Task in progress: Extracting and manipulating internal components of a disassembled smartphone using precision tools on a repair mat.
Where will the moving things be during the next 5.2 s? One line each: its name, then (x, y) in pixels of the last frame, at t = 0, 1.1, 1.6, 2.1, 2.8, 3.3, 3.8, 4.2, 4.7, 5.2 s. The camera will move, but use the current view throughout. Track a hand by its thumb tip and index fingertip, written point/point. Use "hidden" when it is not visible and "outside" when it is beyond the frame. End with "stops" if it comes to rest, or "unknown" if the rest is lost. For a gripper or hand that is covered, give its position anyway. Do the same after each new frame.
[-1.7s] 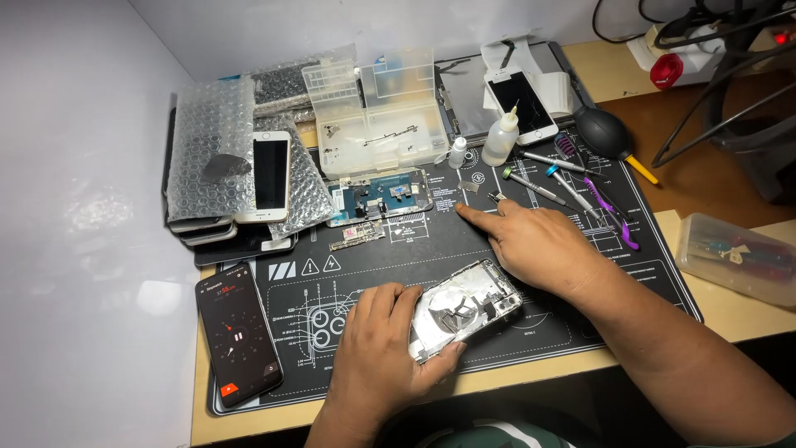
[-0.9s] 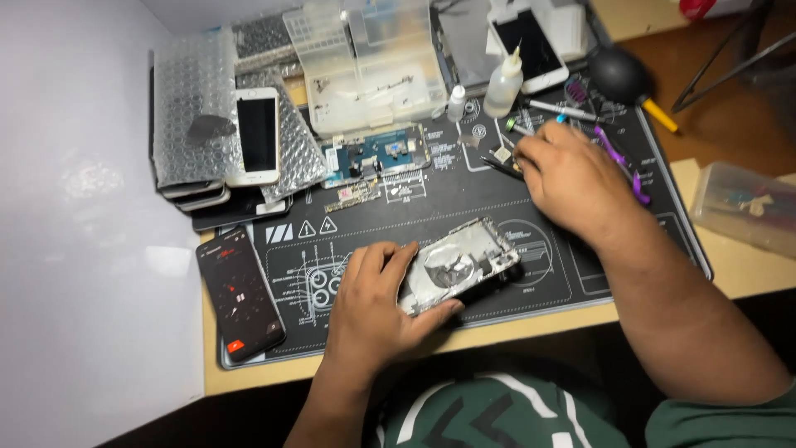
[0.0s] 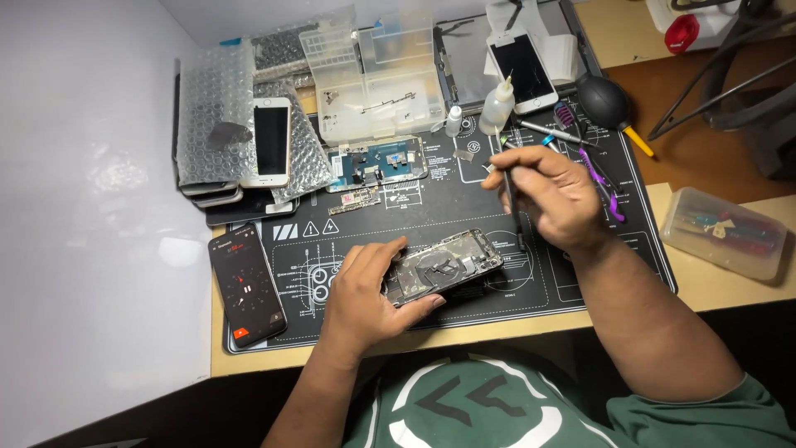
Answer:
black tweezers: (512, 205) (466, 230) (466, 223) (481, 173) (479, 172) (512, 162) (505, 161) (509, 166) stops
left hand: (439, 302)/(405, 242) (438, 303)/(402, 233) (437, 302)/(402, 231) (439, 302)/(404, 231) (439, 303)/(403, 232) (434, 300)/(380, 222) (439, 298)/(378, 216) (439, 298)/(377, 217) (434, 302)/(378, 216) (433, 308)/(365, 213)
right hand: (516, 174)/(497, 160) (459, 239)/(455, 238) (460, 231)/(454, 230) (470, 178)/(467, 176) (474, 180)/(472, 176) (514, 164)/(505, 161) (507, 191)/(522, 184) (509, 191)/(525, 185) (529, 180)/(538, 177) (532, 181)/(541, 182)

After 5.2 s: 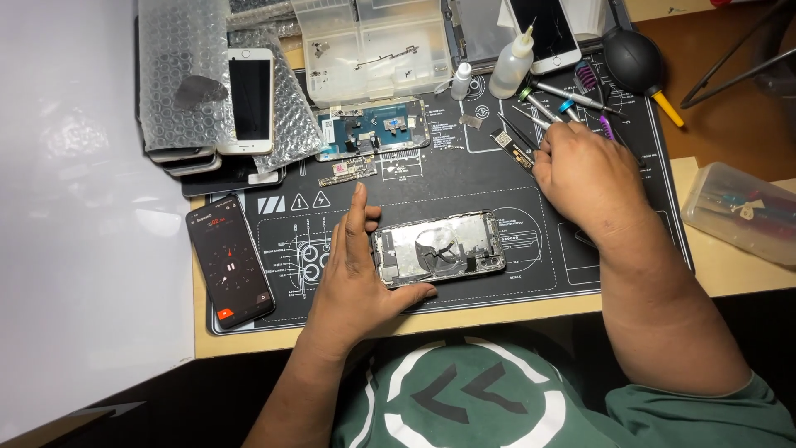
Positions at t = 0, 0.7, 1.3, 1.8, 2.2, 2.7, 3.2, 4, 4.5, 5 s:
silver screwdriver with red cap: hidden hidden hidden hidden hidden (567, 135) (550, 140) (435, 261) (429, 263) (422, 265)
left hand: (432, 291)/(358, 187) (433, 277)/(350, 184) (434, 278)/(354, 184) (427, 289)/(356, 181) (426, 285)/(354, 183) (429, 273)/(358, 183) (437, 278)/(369, 184) (446, 283)/(368, 191) stops
right hand: (545, 153)/(554, 154) (559, 155)/(556, 139) (548, 159)/(548, 135) (544, 161)/(542, 135) (543, 160)/(543, 129) (585, 143)/(585, 135) (558, 143)/(566, 152) (451, 269)/(448, 255) (443, 266)/(444, 259) (435, 266)/(440, 262)

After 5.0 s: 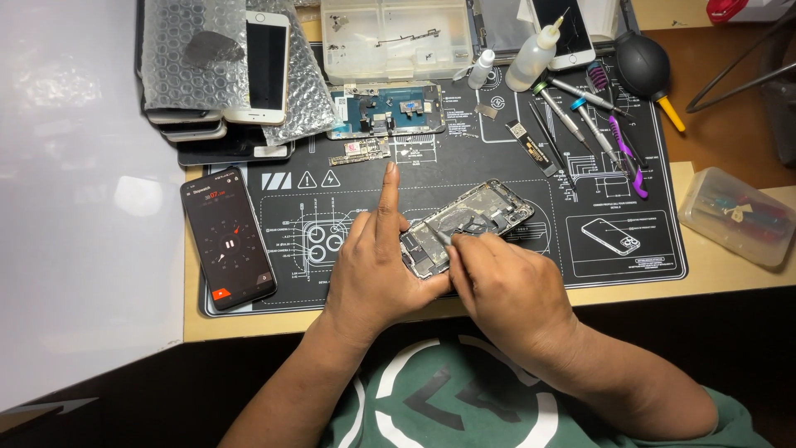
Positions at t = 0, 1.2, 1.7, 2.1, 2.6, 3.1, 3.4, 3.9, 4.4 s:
silver screwdriver with red cap: (450, 244) (450, 241) (450, 240) (450, 240) (459, 244) (528, 146) (523, 148) (514, 152) (504, 156)
left hand: (462, 263)/(389, 170) (464, 265)/(392, 172) (460, 267)/(394, 173) (466, 269)/(394, 172) (467, 274)/(393, 172) (469, 278)/(405, 174) (469, 280)/(405, 174) (469, 279)/(404, 176) (462, 284)/(410, 183)
right hand: (454, 250)/(457, 246) (453, 251)/(478, 262) (451, 251)/(480, 264) (465, 247)/(475, 262) (467, 252)/(482, 260) (537, 158)/(525, 139) (507, 159)/(475, 134) (503, 157)/(458, 138) (519, 174)/(522, 157)

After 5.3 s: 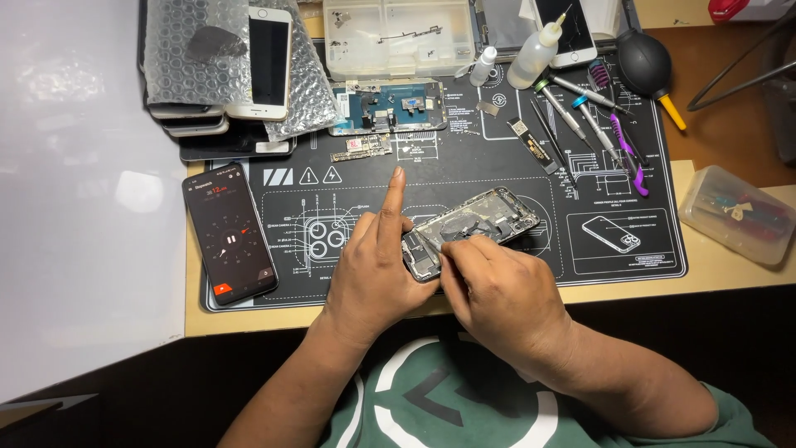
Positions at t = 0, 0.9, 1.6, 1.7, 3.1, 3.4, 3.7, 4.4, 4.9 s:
left hand: (444, 259)/(399, 175) (424, 257)/(394, 173) (432, 263)/(395, 172) (439, 258)/(395, 172) (446, 259)/(395, 171) (444, 260)/(396, 171) (443, 259)/(396, 172) (427, 258)/(395, 172) (452, 268)/(396, 173)
right hand: (448, 257)/(449, 256) (441, 262)/(457, 271) (435, 258)/(462, 260) (439, 257)/(466, 263) (445, 252)/(470, 264) (444, 253)/(469, 264) (444, 254)/(470, 266) (427, 261)/(461, 270) (457, 255)/(465, 266)

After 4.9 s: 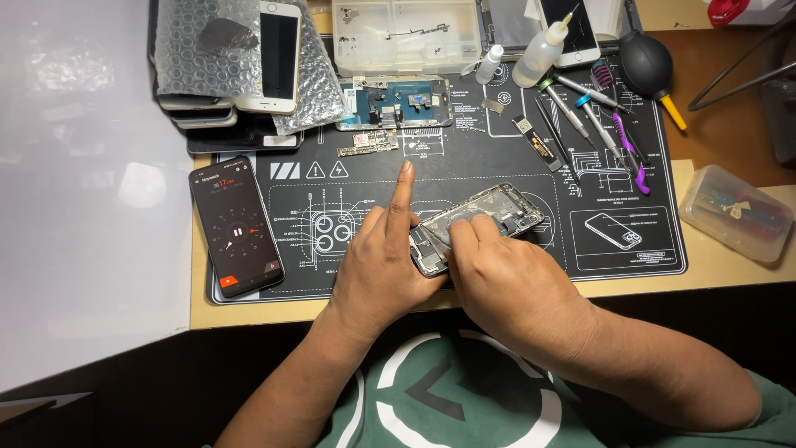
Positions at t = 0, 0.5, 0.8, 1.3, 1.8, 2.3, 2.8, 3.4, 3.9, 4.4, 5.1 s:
black tweezers: (556, 136) (556, 136) (556, 136) (556, 136) (556, 136) (556, 136) (556, 136) (556, 136) (586, 106) (485, 148) (491, 157)
silver screwdriver with red cap: (444, 245) (443, 244) (488, 210) (501, 142) (519, 136) (538, 129) (557, 123) (566, 126) (579, 134) (594, 142) (594, 142)
left hand: (457, 262)/(405, 167) (453, 258)/(404, 166) (478, 280)/(412, 170) (467, 281)/(439, 186) (464, 280)/(434, 182) (463, 279)/(429, 178) (463, 269)/(408, 168) (458, 261)/(401, 166) (452, 258)/(395, 163) stops
right hand: (463, 249)/(471, 260) (452, 251)/(473, 261) (496, 221)/(490, 201) (514, 161)/(485, 125) (508, 163)/(475, 132) (515, 169)/(484, 127) (566, 136)/(548, 106) (557, 134)/(576, 138) (562, 109)/(549, 96) (462, 170)/(452, 164) (458, 179)/(455, 184)

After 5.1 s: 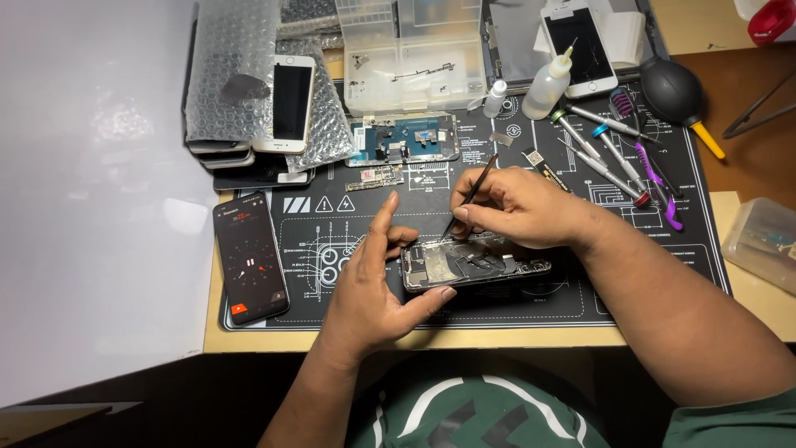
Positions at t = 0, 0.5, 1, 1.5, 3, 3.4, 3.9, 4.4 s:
opened smartphone chassis: (475, 263) (474, 264) (474, 267) (474, 269) (467, 270) (475, 270) (463, 262) (448, 265)
black tweezers: (470, 197) (466, 197) (466, 194) (468, 191) (481, 239) (483, 241) (482, 245) hidden
left hand: (448, 293)/(394, 196) (448, 293)/(395, 196) (450, 298)/(399, 199) (449, 303)/(401, 201) (389, 269)/(369, 200) (402, 255)/(366, 202) (415, 253)/(371, 199) (440, 257)/(381, 195)
right hand: (457, 215)/(455, 219) (454, 214)/(453, 220) (455, 207)/(451, 217) (456, 206)/(452, 214) (494, 242)/(488, 232) (505, 247)/(493, 224) (507, 256)/(492, 236) (498, 290)/(499, 269)

